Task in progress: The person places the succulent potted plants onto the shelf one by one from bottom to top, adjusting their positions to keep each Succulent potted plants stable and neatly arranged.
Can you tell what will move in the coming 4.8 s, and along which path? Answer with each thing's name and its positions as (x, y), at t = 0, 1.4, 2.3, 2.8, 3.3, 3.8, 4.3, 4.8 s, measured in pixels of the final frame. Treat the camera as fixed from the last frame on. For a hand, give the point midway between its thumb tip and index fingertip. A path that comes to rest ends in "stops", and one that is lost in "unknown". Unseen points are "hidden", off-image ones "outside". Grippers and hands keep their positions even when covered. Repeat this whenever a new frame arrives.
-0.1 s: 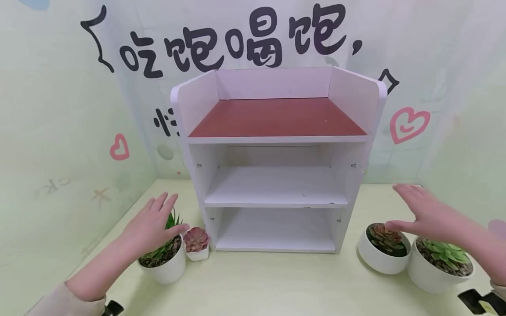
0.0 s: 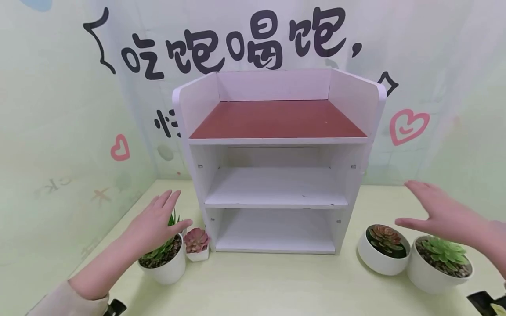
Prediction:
green rosette succulent in tall white pot: (439, 265) (439, 265) (438, 264) (437, 264) (437, 264) (439, 264) (424, 254) (405, 242)
left hand: (178, 205) (190, 171) unknown

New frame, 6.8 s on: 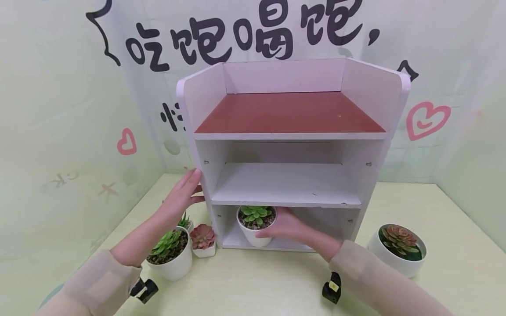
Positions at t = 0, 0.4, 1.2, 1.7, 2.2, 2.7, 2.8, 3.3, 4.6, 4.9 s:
green rosette succulent in tall white pot: (256, 225) (247, 225) stops
right hand: (252, 221) (242, 218) (239, 217) (239, 216) (255, 220) (326, 257) (348, 267) (423, 241) (394, 241) (394, 241)

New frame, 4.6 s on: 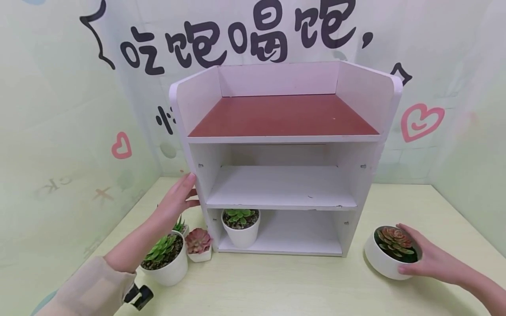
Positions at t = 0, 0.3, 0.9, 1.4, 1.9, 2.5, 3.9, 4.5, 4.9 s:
red-brown succulent in round white bowl: (393, 251) (393, 251) (392, 251) (392, 251) (392, 251) (361, 262) (305, 231) stops
right hand: (392, 243) (391, 243) (390, 244) (390, 244) (390, 244) (357, 256) (298, 221) (300, 218) (301, 218)

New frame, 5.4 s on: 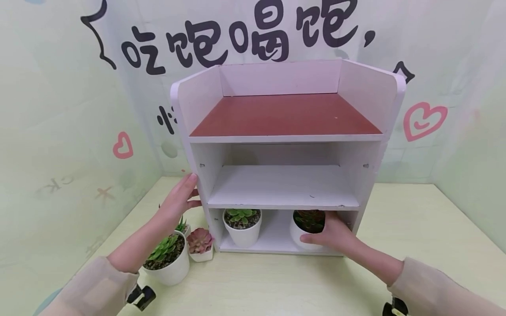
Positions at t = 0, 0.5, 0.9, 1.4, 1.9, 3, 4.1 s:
left hand: (195, 171) (195, 171) (194, 172) (195, 172) (195, 172) (135, 234) (150, 257)
right hand: (302, 217) (326, 247) (372, 199) (386, 106) (380, 96) stops

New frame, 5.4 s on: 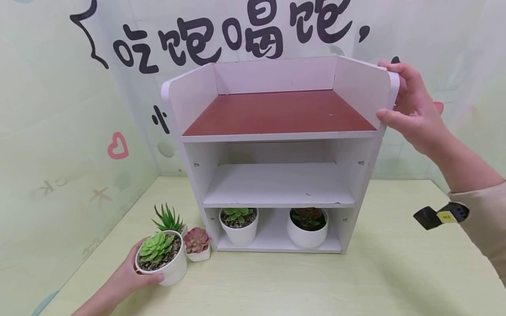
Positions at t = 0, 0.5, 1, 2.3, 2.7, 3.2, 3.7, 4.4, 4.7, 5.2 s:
green rosette succulent in tall white pot: (162, 258) (162, 258) (162, 262) (266, 183) (286, 170) (315, 168) (321, 167) stops
left hand: (149, 257) (149, 257) (150, 258) (251, 178) (275, 159) (305, 153) (311, 154) (312, 155) (312, 155) (307, 156)

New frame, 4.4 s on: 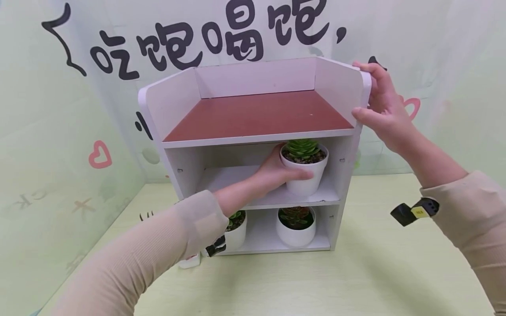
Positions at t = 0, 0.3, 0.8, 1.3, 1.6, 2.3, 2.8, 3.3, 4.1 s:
left hand: (295, 155) (295, 156) (290, 156) (263, 170) (217, 200) (129, 209) (137, 235) (146, 239) (150, 239)

